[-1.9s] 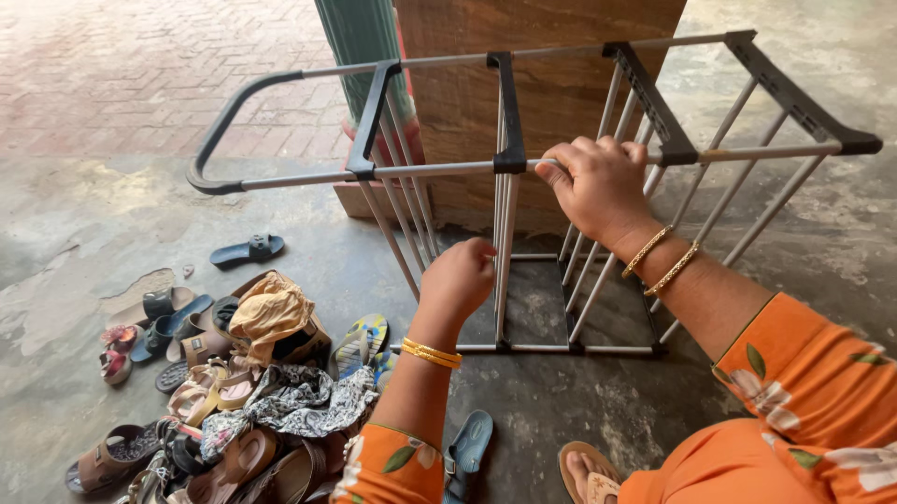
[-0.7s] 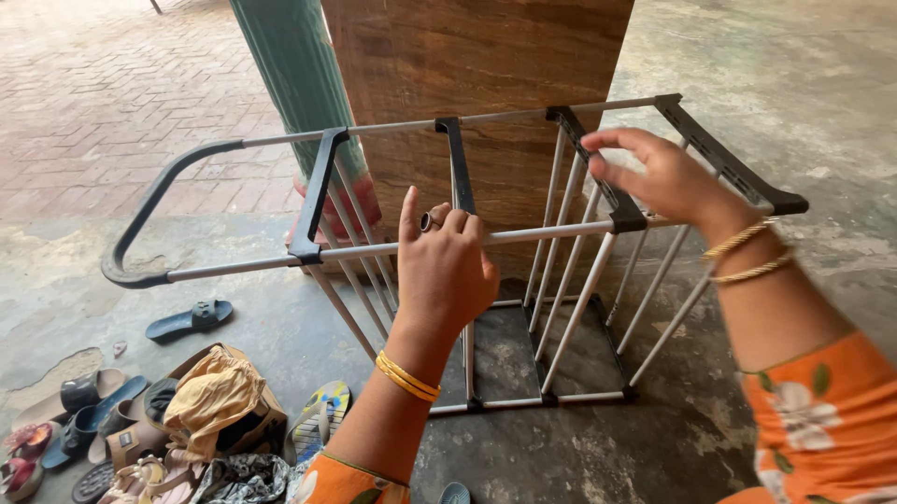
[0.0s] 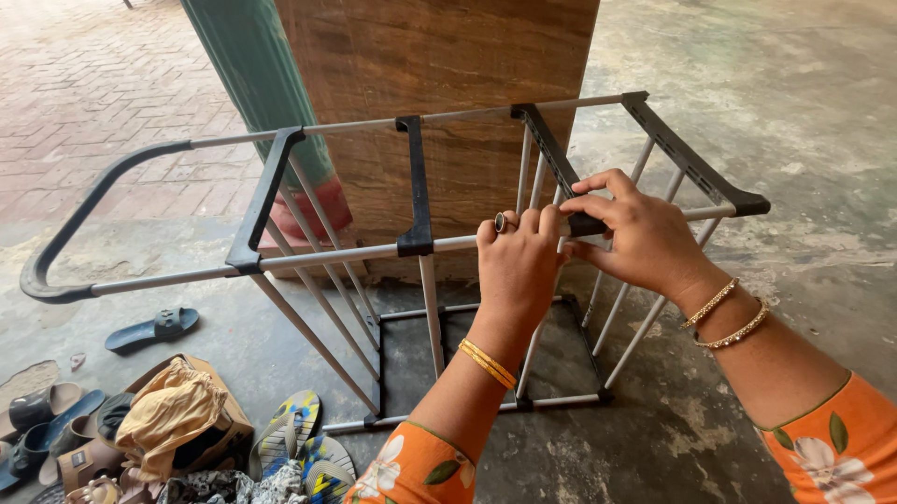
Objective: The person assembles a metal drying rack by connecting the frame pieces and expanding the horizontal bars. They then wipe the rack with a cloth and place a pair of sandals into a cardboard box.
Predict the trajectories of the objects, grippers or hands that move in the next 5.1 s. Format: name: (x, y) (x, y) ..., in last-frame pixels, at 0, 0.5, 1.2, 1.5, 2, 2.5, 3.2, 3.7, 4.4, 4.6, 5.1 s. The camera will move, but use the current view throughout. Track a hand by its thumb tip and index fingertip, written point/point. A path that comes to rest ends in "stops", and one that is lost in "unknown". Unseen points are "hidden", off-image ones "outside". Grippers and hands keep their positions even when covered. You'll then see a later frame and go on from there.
left hand: (567, 251)/(550, 224) (562, 256)/(541, 232) (570, 232)/(545, 237) (569, 230)/(548, 232) (571, 232)/(549, 235) (571, 233)/(549, 238) (571, 235)/(543, 242) (572, 236)/(544, 235) (580, 227)/(558, 227) (565, 230)/(556, 228) (532, 231)/(559, 196)
right hand: (565, 257)/(567, 215) (575, 266)/(568, 250) (575, 235)/(564, 234) (577, 235)/(565, 231) (573, 233)/(562, 234) (565, 133)/(556, 92) (540, 176)/(542, 140) (522, 186)/(520, 149) (592, 233)/(583, 228) (591, 232)/(579, 228) (573, 226)/(563, 224)

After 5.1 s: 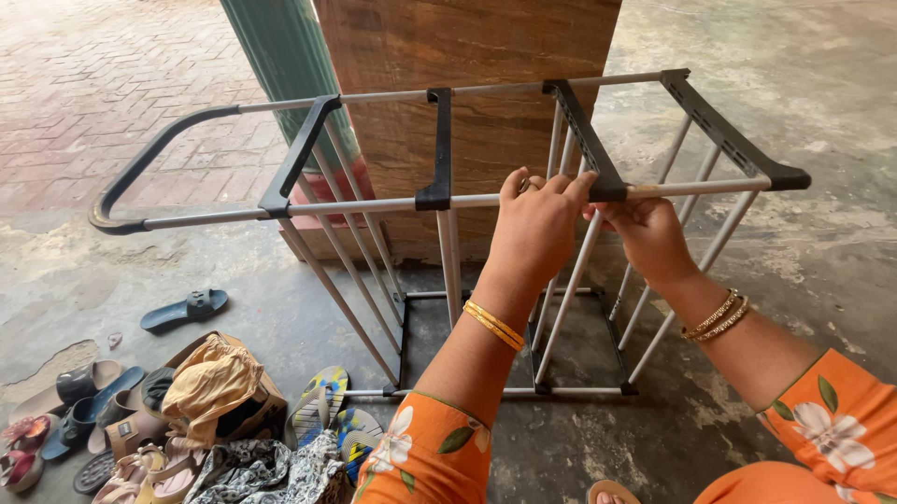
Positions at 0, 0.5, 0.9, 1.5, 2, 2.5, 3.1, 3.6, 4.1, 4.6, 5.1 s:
metal rack with black plastic connectors: (451, 235) (452, 238) (460, 237) (453, 234) (453, 242) (453, 240) (456, 239) (454, 247) (465, 244) (455, 251) (456, 253)
left hand: (562, 205)/(589, 170) (561, 218)/(582, 197) (574, 225)/(595, 202) (564, 229)/(592, 198) (567, 235)/(597, 199) (571, 245)/(600, 198) (578, 242)/(604, 193) (580, 239)/(601, 196) (477, 171)/(459, 138) (409, 215)/(400, 187) (438, 275)/(419, 264)
right hand: (600, 202)/(589, 201) (723, 151)/(713, 156) (682, 176)/(687, 158) (784, 4)/outside (684, 91)/(685, 96) (634, 106)/(667, 81) (527, 122)/(556, 85) (598, 52)/(597, 34) (574, 180)/(573, 151) (483, 157)/(471, 123) (460, 255)/(440, 211)

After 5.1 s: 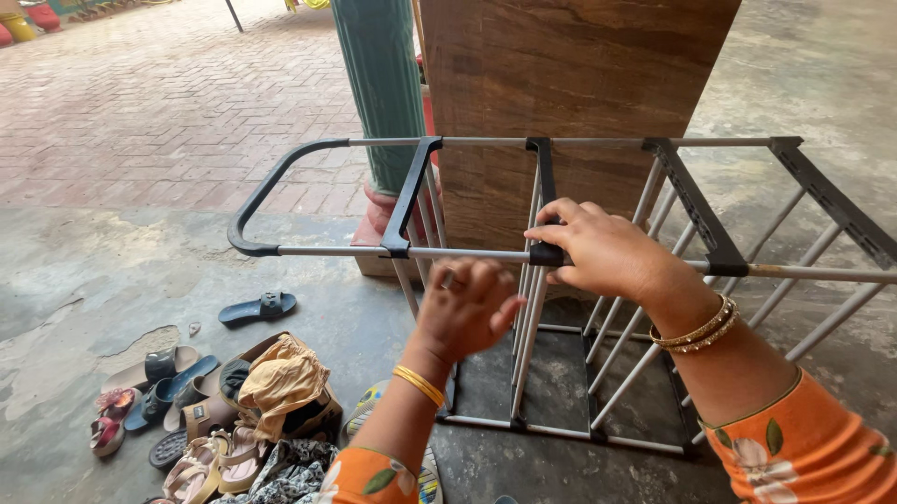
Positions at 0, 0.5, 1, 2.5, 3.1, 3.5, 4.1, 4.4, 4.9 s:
left hand: (520, 296)/(501, 284) (549, 275)/(549, 266) (553, 278)/(557, 266) (542, 274)/(542, 249) (542, 267)/(538, 241) (555, 283)/(532, 287) (488, 292)/(517, 254) (488, 292)/(516, 263) (496, 289)/(520, 266)
right hand: (544, 279)/(526, 236) (560, 283)/(526, 225) (580, 259)/(530, 222) (559, 255)/(541, 223) (573, 259)/(535, 223) (578, 266)/(538, 225) (533, 148)/(525, 114) (499, 217)/(491, 195) (499, 225)/(498, 196)

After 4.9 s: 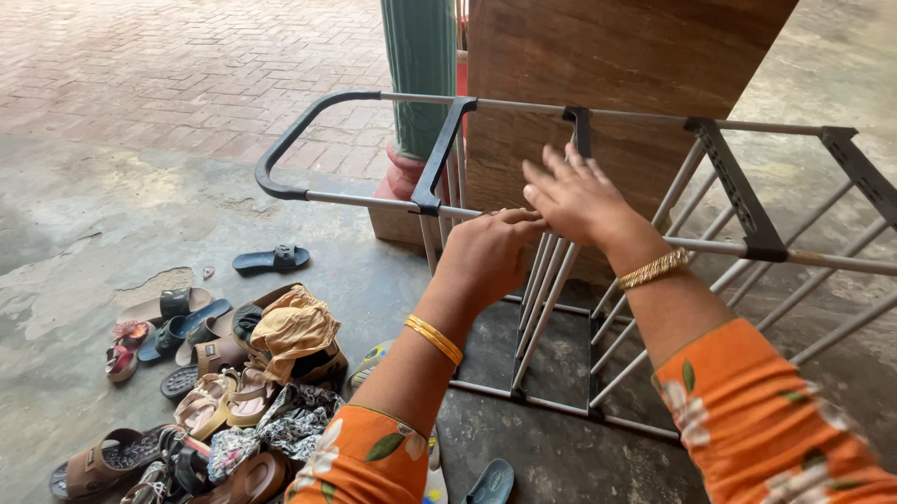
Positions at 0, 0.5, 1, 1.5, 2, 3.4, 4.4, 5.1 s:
metal rack with black plastic connectors: (563, 252) (554, 248) (563, 254) (562, 246) (564, 251) (522, 257) stops
left hand: (519, 245)/(546, 225) (525, 243)/(542, 229) (556, 245)/(583, 208) (548, 249)/(575, 215) (546, 254)/(580, 214) (409, 259)/(396, 266) (426, 268)/(415, 243) (430, 258)/(413, 265)
right hand: (528, 185)/(528, 158) (546, 47)/(545, 3) (522, 171)/(507, 150) (503, 113)/(508, 80) (526, 93)/(528, 93) (440, 244)/(413, 193) (459, 236)/(413, 191) (451, 242)/(414, 194)

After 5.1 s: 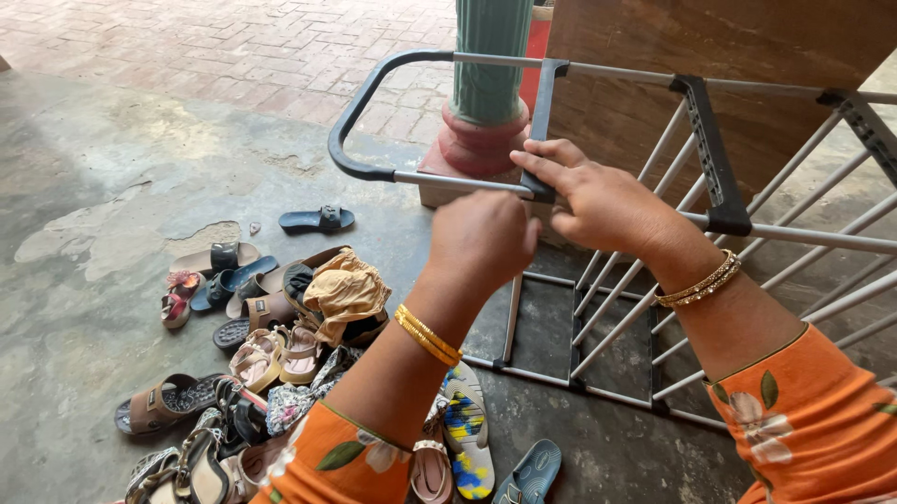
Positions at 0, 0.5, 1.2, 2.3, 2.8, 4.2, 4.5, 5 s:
metal rack with black plastic connectors: (645, 235) (638, 236) (622, 226) (609, 213) (624, 221) (701, 234) (696, 232) (689, 229)
left hand: (528, 230)/(505, 237) (484, 217)/(505, 182) (497, 199)/(518, 168) (518, 188)/(525, 194) (521, 192)/(531, 190) (707, 241)/(737, 178) (686, 244)/(716, 186) (681, 240)/(707, 178)
right hand: (555, 214)/(517, 156) (488, 88)/(482, 49) (494, 10)/outside (489, 80)/(504, 42) (476, 140)/(469, 107) (860, 175)/(870, 128) (860, 171)/(875, 126) (862, 192)/(868, 149)

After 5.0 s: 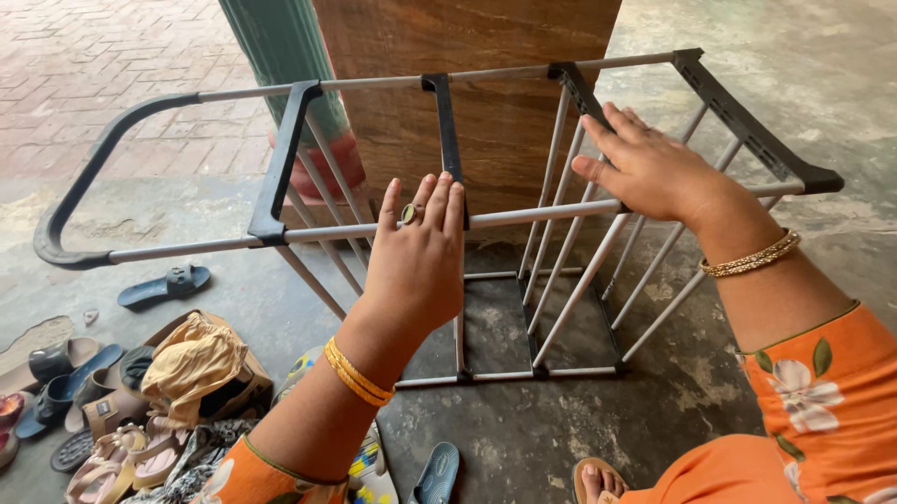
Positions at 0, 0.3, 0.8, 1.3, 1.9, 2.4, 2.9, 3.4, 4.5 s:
metal rack with black plastic connectors: (460, 231) (455, 235) (446, 253) (447, 249) (471, 251) (514, 218) (491, 227) (480, 196) (414, 214)
left hand: (444, 248)/(450, 183) (434, 265)/(442, 181) (376, 295)/(333, 201) (306, 321)/(265, 320) (339, 374)/(304, 355) (370, 362)/(308, 336) (265, 335)/(261, 342) (246, 321)/(230, 316) (258, 49)/(264, 25)
right hand: (580, 165)/(590, 121) (495, 183)/(498, 110) (432, 268)/(424, 189) (400, 266)/(386, 205) (362, 208)/(382, 204) outside outside (862, 3)/(792, 65) (639, 296)/(610, 305)

